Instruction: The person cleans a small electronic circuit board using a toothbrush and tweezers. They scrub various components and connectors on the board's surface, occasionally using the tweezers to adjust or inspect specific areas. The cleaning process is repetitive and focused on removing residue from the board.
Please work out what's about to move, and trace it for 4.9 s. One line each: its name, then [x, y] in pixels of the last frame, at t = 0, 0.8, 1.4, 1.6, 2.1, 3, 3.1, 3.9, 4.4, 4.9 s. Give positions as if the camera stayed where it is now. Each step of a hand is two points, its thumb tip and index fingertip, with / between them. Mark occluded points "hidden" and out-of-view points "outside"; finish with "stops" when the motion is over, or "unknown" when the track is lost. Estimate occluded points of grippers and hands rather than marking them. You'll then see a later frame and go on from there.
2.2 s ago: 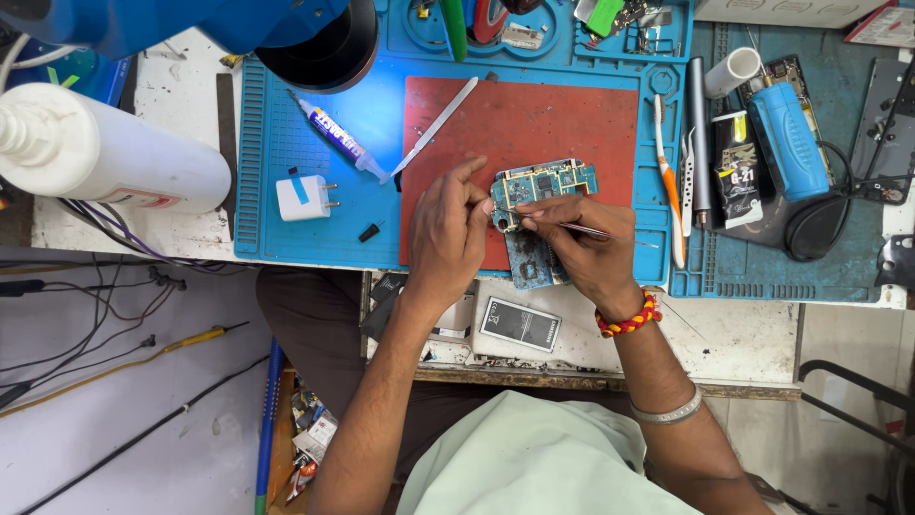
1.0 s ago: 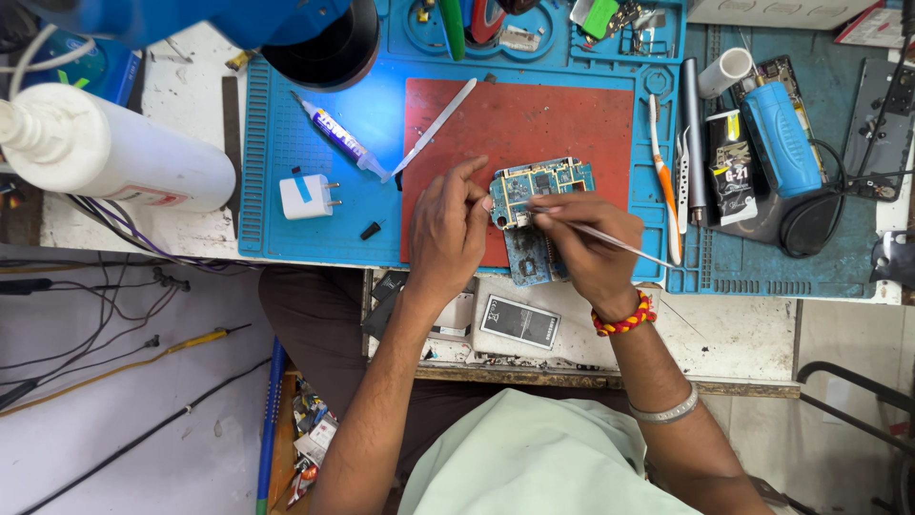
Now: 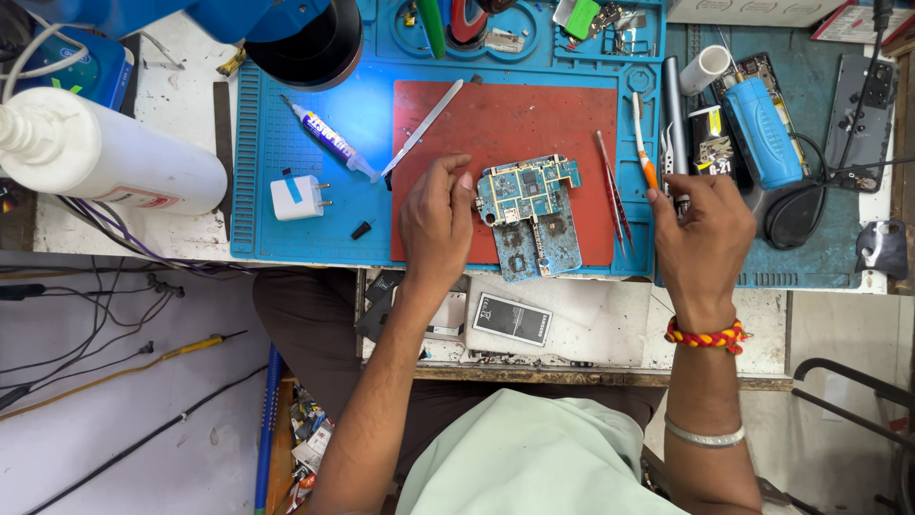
white and orange toothbrush: [650, 175] [568, 237] [551, 225] [558, 236] [551, 215] [556, 225] [559, 235] [565, 265] [581, 231] [579, 237]
left hand: [467, 174]/[466, 163] [474, 191]/[469, 164] [475, 190]/[475, 165] [474, 190]/[473, 167] [473, 191]/[474, 166] [477, 189]/[477, 164] [477, 190]/[478, 165] [509, 213]/[483, 166] [511, 232]/[485, 161] [510, 229]/[482, 155]
right hand: [650, 193]/[664, 179] [584, 262]/[558, 224] [570, 257]/[541, 212] [583, 266]/[550, 222] [574, 243]/[543, 198] [568, 254]/[551, 207] [575, 261]/[555, 211] [566, 273]/[552, 227] [586, 254]/[567, 212] [585, 270]/[560, 215]

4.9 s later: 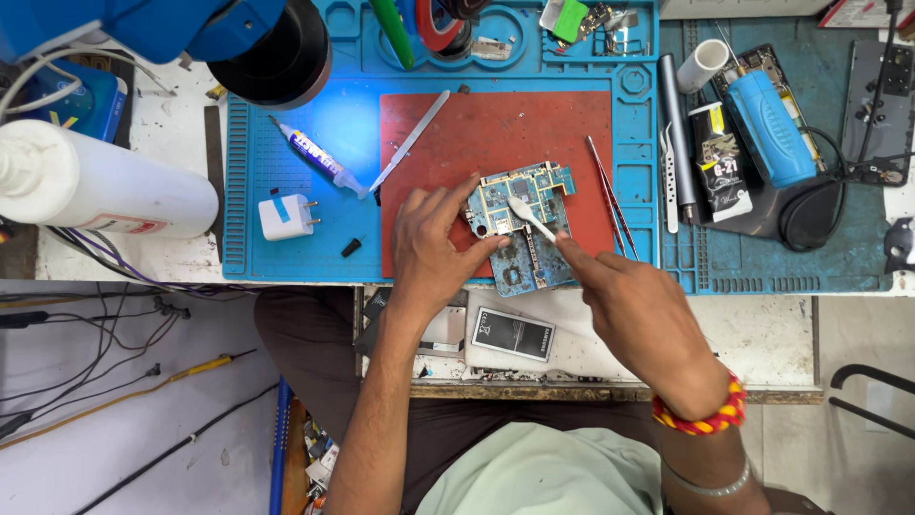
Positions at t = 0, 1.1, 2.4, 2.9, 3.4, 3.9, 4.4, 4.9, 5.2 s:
white and orange toothbrush: [569, 253] [572, 228] [601, 170] [599, 171] [587, 174] [587, 176] [602, 176] stops
left hand: [507, 247]/[475, 174] [507, 240]/[491, 189] [504, 242]/[472, 165] [504, 243]/[471, 166] [503, 241]/[470, 166] [505, 241]/[471, 166] stops
right hand: [584, 285]/[555, 230] [625, 227]/[619, 212] [570, 207]/[539, 197] [566, 209]/[538, 203] [556, 206]/[525, 197] [548, 204]/[521, 196] [565, 209]/[537, 200] stops

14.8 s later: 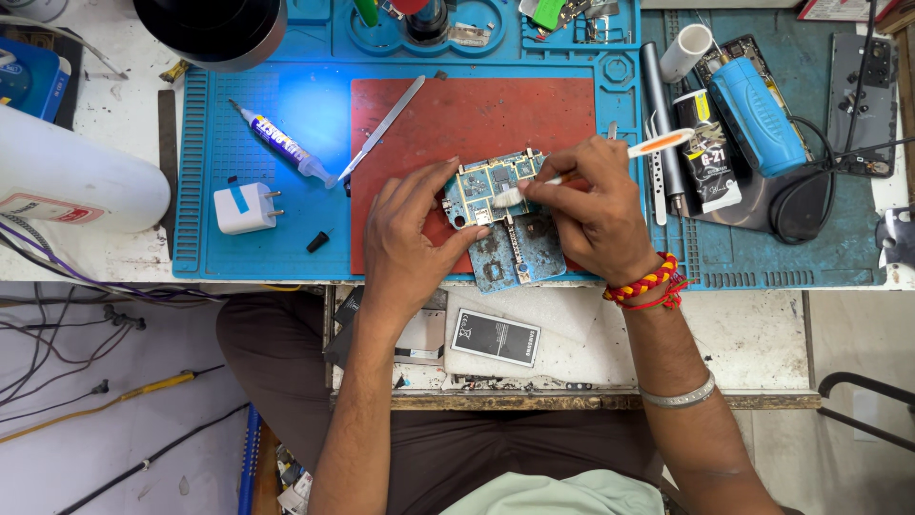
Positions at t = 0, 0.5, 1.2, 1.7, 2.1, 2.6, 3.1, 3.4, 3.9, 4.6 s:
right hand: [545, 197]/[522, 193] [549, 192]/[527, 190] [547, 197]/[526, 193] [549, 194]/[525, 188] [547, 197]/[521, 191] [549, 196]/[526, 191] [559, 184]/[535, 179] [551, 191]/[528, 185] [553, 192]/[522, 182] [551, 200]/[524, 193]

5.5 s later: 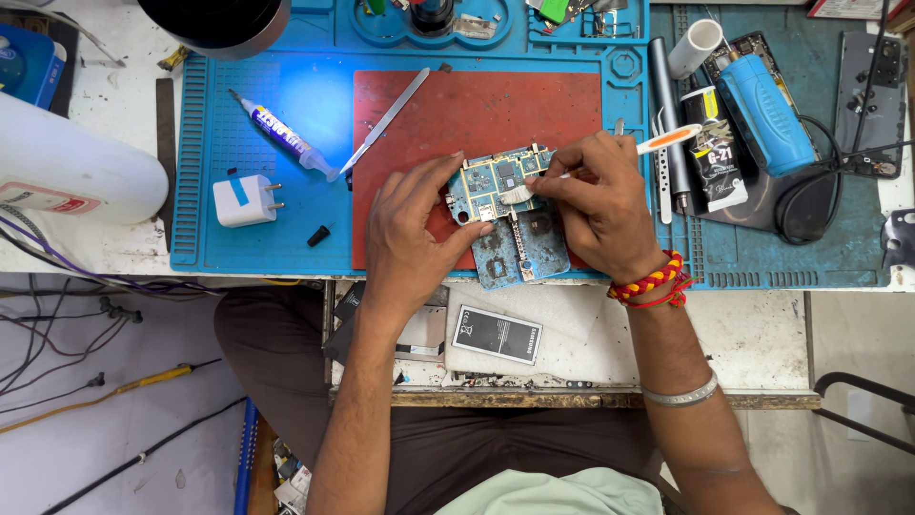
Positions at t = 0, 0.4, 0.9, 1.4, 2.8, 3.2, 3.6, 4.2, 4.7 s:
right hand: [555, 192]/[532, 191] [550, 194]/[528, 191] [554, 196]/[531, 192] [553, 197]/[529, 194] [546, 201]/[524, 198] [557, 196]/[533, 194] [554, 181]/[532, 187] [544, 181]/[524, 186] [548, 174]/[528, 177]

